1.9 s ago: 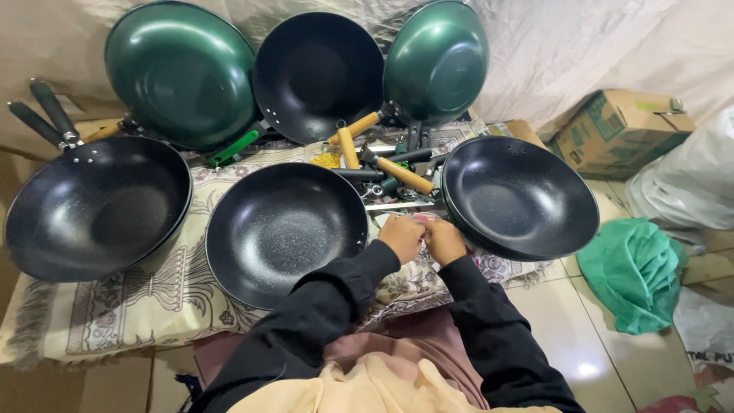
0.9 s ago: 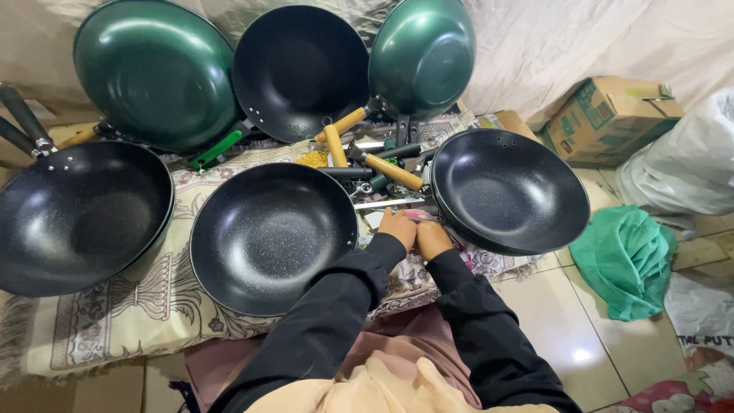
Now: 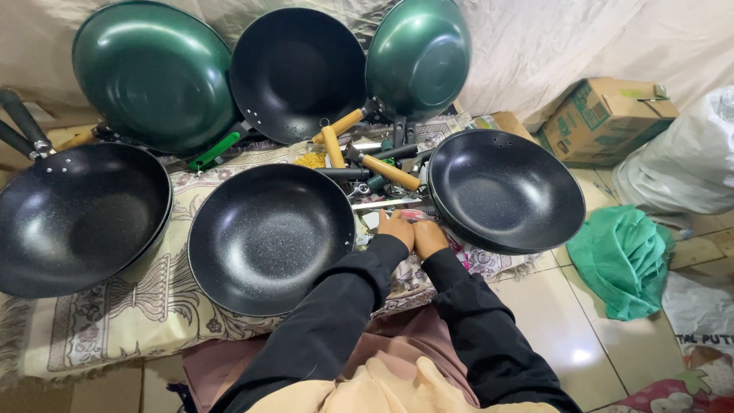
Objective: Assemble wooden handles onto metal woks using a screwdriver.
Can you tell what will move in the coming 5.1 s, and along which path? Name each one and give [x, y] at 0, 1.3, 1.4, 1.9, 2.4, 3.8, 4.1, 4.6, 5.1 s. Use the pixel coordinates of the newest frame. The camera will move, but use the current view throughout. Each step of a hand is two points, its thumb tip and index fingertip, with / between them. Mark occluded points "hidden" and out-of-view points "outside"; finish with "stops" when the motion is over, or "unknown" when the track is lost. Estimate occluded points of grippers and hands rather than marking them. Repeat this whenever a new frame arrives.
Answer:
left hand: [408, 228]/[407, 233] [410, 221]/[409, 232] [414, 219]/[412, 228] [384, 224]/[373, 220] [339, 256]/[334, 252] [343, 255]/[347, 246] [343, 256]/[342, 249] [375, 229]/[376, 224] [409, 236]/[409, 239]
right hand: [413, 233]/[413, 234] [414, 226]/[412, 229] [411, 223]/[410, 226] [403, 233]/[406, 235] [376, 225]/[379, 224] [351, 238]/[353, 233] [352, 238]/[354, 234] [405, 227]/[405, 219] [416, 240]/[417, 240]

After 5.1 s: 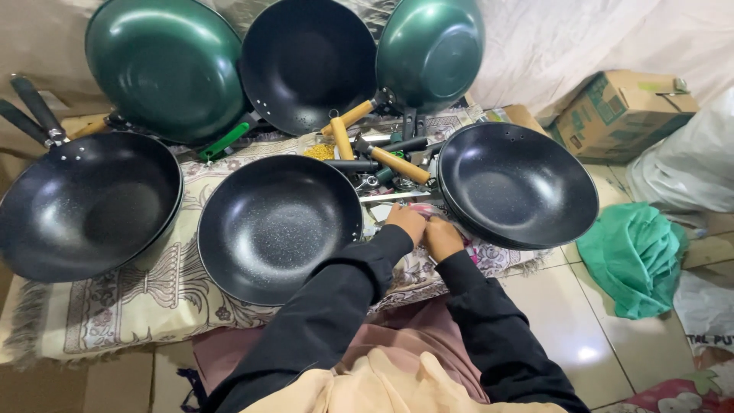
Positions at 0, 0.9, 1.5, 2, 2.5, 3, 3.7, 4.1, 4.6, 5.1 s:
small silver nut: hidden hidden [398, 208] [368, 225] [366, 233] [365, 245] hidden hidden hidden hidden
left hand: [417, 228]/[418, 231] [414, 227]/[416, 233] [393, 214]/[397, 204] [368, 230]/[365, 225] [365, 233]/[360, 234] [360, 245]/[355, 232] [361, 256]/[357, 237] stops
right hand: [424, 232]/[425, 232] [422, 226]/[423, 229] [400, 213]/[403, 209] [368, 227]/[369, 228] [368, 233]/[362, 232] [367, 246]/[367, 245] [363, 246]/[366, 239] stops

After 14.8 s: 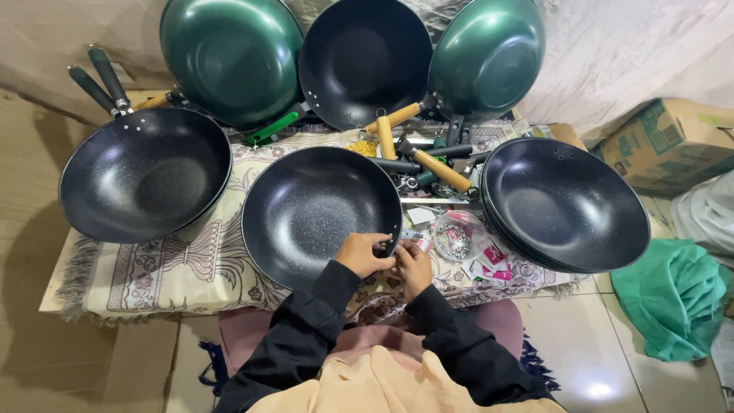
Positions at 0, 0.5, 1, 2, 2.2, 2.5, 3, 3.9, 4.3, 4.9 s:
small silver screw: hidden hidden hidden hidden hidden [426, 208] [397, 220] [399, 230] stops
left hand: [394, 261]/[389, 237] [391, 262]/[387, 240] [447, 246]/[450, 236] [457, 233]/[453, 236] [453, 216]/[444, 219] [424, 209]/[419, 210] [396, 223]/[393, 222] [395, 231]/[394, 228] stops
right hand: [396, 245]/[397, 243] [394, 246]/[395, 247] [455, 243]/[453, 239] [456, 231]/[457, 225] [452, 222]/[459, 224] [423, 214]/[426, 209] [400, 222]/[399, 218] [405, 224]/[402, 226] stops

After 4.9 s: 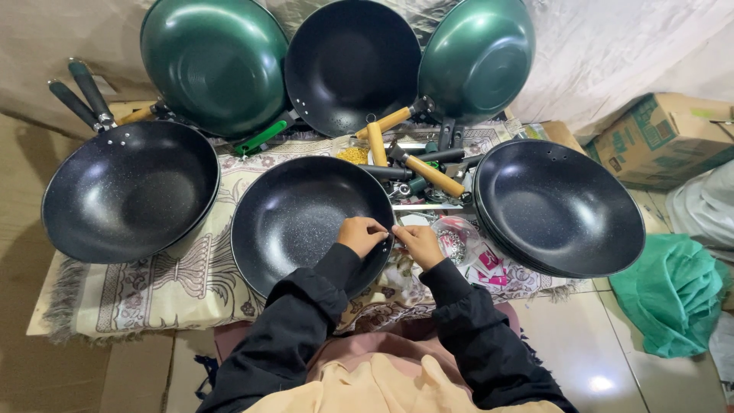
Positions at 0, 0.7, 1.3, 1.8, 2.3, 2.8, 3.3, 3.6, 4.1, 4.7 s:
small silver nut: hidden hidden hidden hidden hidden [425, 232] [395, 238] [389, 237] [407, 236] [411, 234]
left hand: [386, 235]/[385, 230] [419, 220]/[420, 218] [438, 247]/[438, 248] [440, 247]/[438, 249] [445, 242]/[446, 242] [422, 234]/[427, 228] [393, 238]/[392, 236] [387, 233]/[387, 232] [373, 242]/[383, 225] [397, 256]/[388, 225]
right hand: [394, 227]/[395, 233] [444, 222]/[441, 216] [444, 242]/[441, 240] [444, 238]/[439, 240] [444, 232]/[439, 233] [419, 236]/[424, 230] [394, 241]/[399, 234] [390, 241]/[390, 235] [405, 236]/[409, 232] [408, 237]/[411, 234]

